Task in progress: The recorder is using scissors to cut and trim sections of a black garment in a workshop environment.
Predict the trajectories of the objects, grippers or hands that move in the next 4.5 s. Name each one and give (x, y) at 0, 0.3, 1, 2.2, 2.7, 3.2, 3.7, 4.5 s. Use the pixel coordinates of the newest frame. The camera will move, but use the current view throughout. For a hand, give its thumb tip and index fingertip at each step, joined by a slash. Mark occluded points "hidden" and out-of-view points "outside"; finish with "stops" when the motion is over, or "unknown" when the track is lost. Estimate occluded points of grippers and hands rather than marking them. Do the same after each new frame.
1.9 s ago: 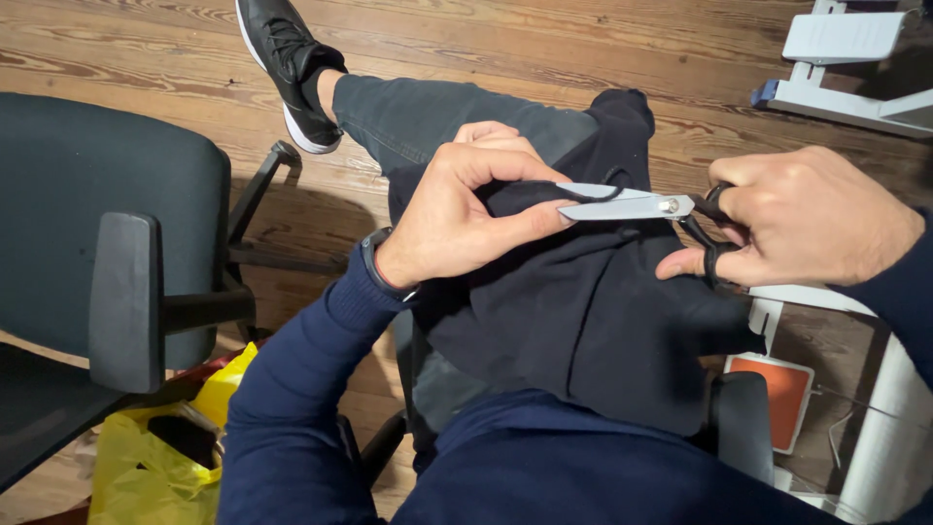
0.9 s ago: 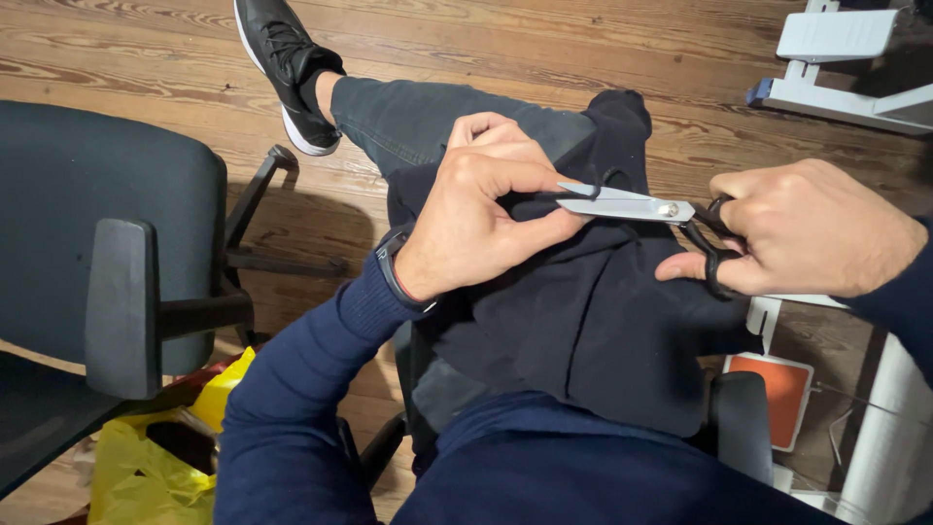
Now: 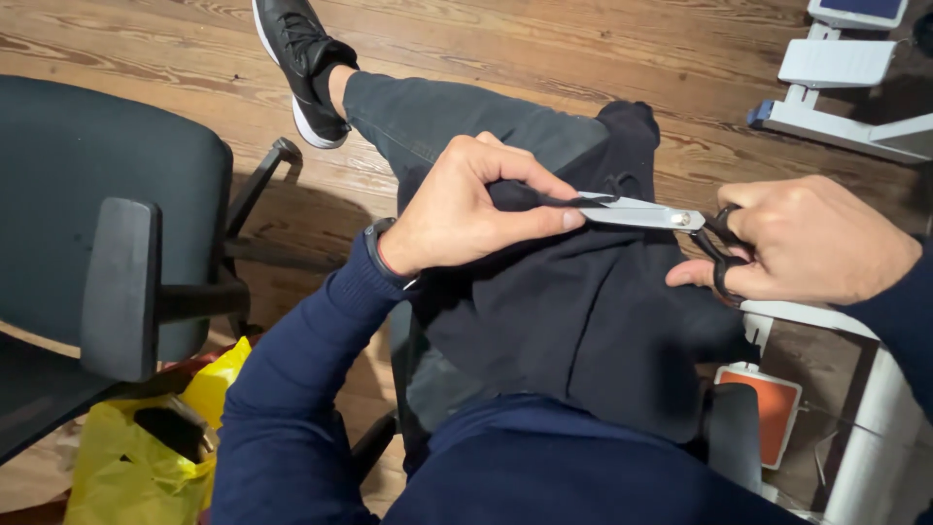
scissors with black handles: (682, 220) (673, 218) (675, 219) (663, 229) (671, 224) (682, 218) (669, 218) (802, 126)
black garment: (576, 299) (570, 299) (569, 297) (571, 296) (572, 292) (579, 293) (583, 298) (596, 314)
left hand: (568, 224)/(569, 203) (565, 230)/(563, 208) (563, 235)/(568, 217) (564, 248)/(576, 217) (571, 240)/(571, 216) (574, 214)/(568, 192) (572, 220)/(562, 199) (567, 224)/(591, 170)
right hand: (683, 287)/(767, 257) (678, 288)/(762, 246) (696, 294)/(770, 247) (678, 297)/(749, 254) (694, 277)/(749, 247) (678, 283)/(740, 249) (669, 284)/(747, 250) (638, 248)/(635, 198)

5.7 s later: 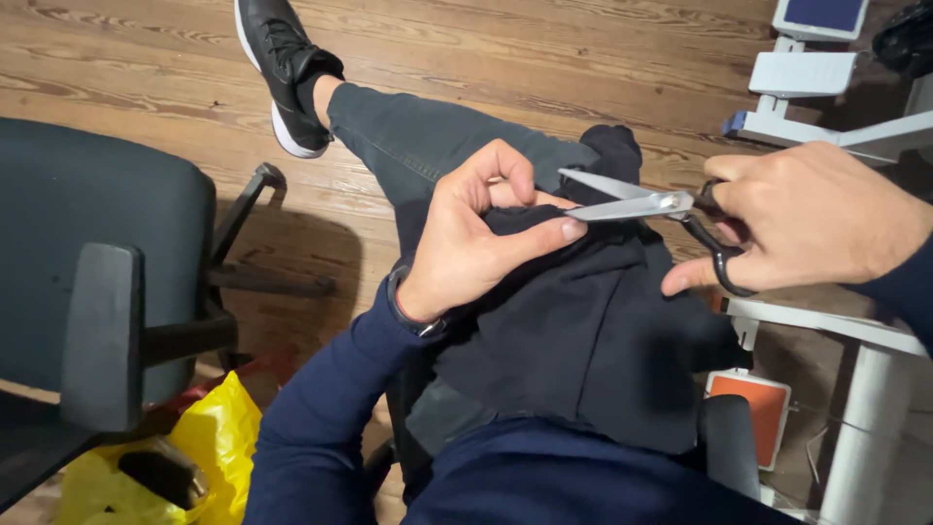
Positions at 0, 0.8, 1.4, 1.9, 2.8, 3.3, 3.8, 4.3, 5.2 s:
scissors with black handles: (671, 204) (648, 220) (652, 223) (752, 115) (737, 223) (501, 170) (461, 118) (200, 147) outside
black garment: (583, 318) (581, 319) (578, 319) (579, 322) (563, 302) (541, 293) (490, 287) (442, 334) (505, 260)
left hand: (567, 227)/(525, 200) (564, 234)/(514, 210) (567, 240)/(512, 215) (567, 238)/(526, 220) (486, 254)/(464, 249) (477, 260)/(467, 243) (403, 334)/(412, 309) (227, 469)/(240, 441) (124, 289)/(157, 279)
right hand: (676, 296)/(759, 239) (659, 301)/(740, 240) (663, 280)/(733, 239) (627, 255)/(609, 198) (592, 265)/(602, 250) (509, 213)/(476, 220) (459, 280)/(459, 256) (342, 296)/(326, 289) outside

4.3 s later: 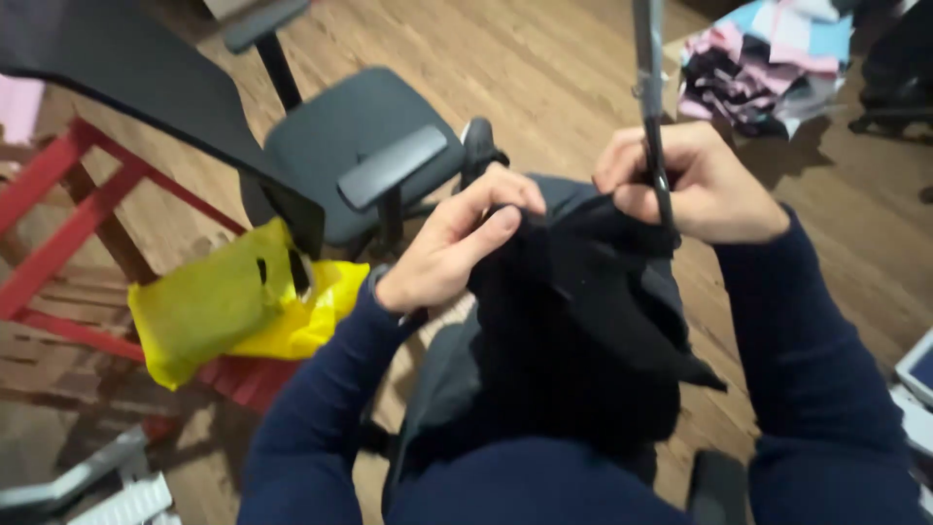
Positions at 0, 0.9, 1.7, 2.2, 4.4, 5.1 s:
scissors with black handles: (650, 105) outside outside outside hidden hidden
black garment: (576, 321) (627, 327) (701, 341) (660, 349) (684, 344) (684, 344)
black fabric band: hidden (927, 254) outside outside hidden (606, 335)
left hand: (527, 228)/(539, 223) (433, 166)/(447, 176) (925, 437)/outside (766, 258)/(779, 260) (519, 297)/(515, 290) (489, 223)/(487, 233)
right hand: (623, 206)/(614, 201) outside outside outside outside (746, 465)/(750, 440)

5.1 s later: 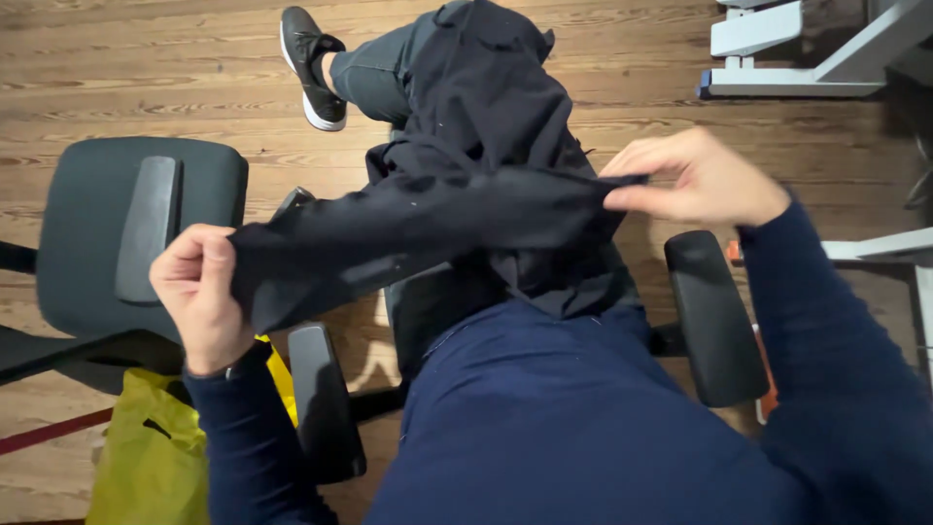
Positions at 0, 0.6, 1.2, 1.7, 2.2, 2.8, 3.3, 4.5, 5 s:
black garment: (488, 139) (488, 139) (460, 207) (455, 171) (420, 180) (420, 180) (420, 180) (419, 205) (433, 219)
black fabric band: (423, 226) (531, 230) (659, 235) hidden hidden (592, 196) (499, 259) hidden hidden
left hand: (223, 237)/(240, 246) (358, 192)/(329, 141) (394, 300)/(395, 285) (403, 21)/outside (307, 35)/(310, 10) (228, 156)/(194, 156) (421, 273)/(433, 235) (344, 295)/(345, 278) (280, 261)/(271, 241)

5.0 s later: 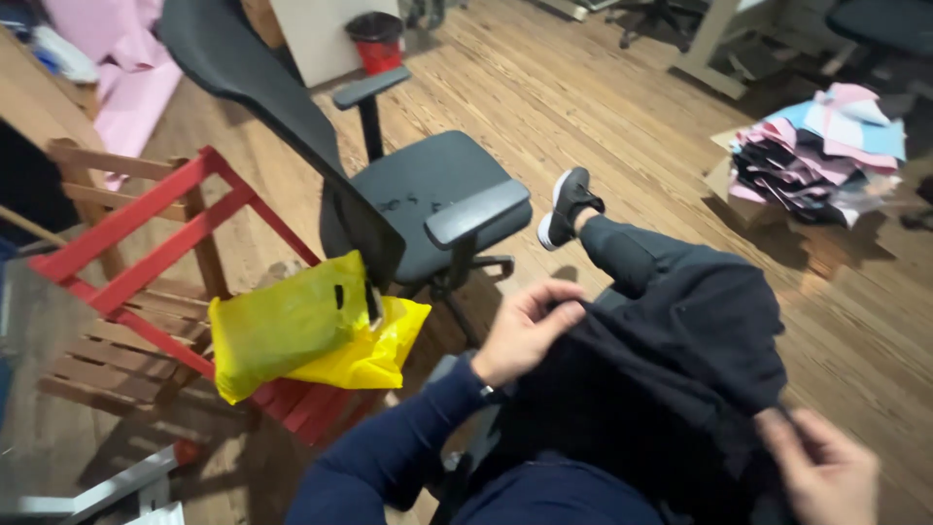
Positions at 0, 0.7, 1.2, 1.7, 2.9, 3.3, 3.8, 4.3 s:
black garment: (663, 386) (740, 373) (763, 374) (723, 367) (688, 395) (696, 407) (752, 397) outside
left hand: (580, 312)/(586, 298) (610, 444)/(599, 415) (608, 226)/(616, 222) (664, 217)/(656, 231) (630, 316)/(640, 302) (622, 338)/(640, 310) (624, 353)/(641, 333) (856, 94)/(859, 107)
right hand: (771, 424)/(773, 415) outside unknown

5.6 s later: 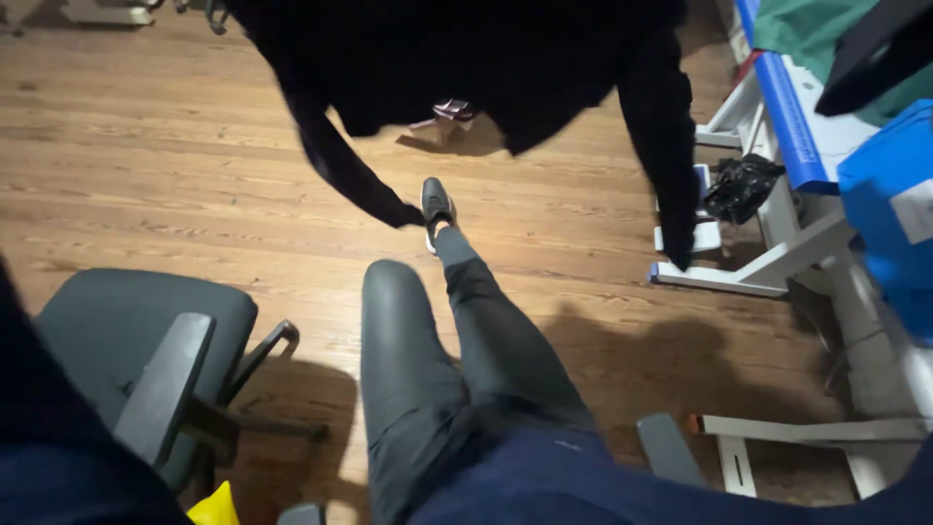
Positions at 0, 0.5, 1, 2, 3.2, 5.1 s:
black garment: hidden (458, 302) (472, 351) stops
black fabric band: hidden (718, 300) (790, 407) (689, 408) (682, 446) (518, 332)

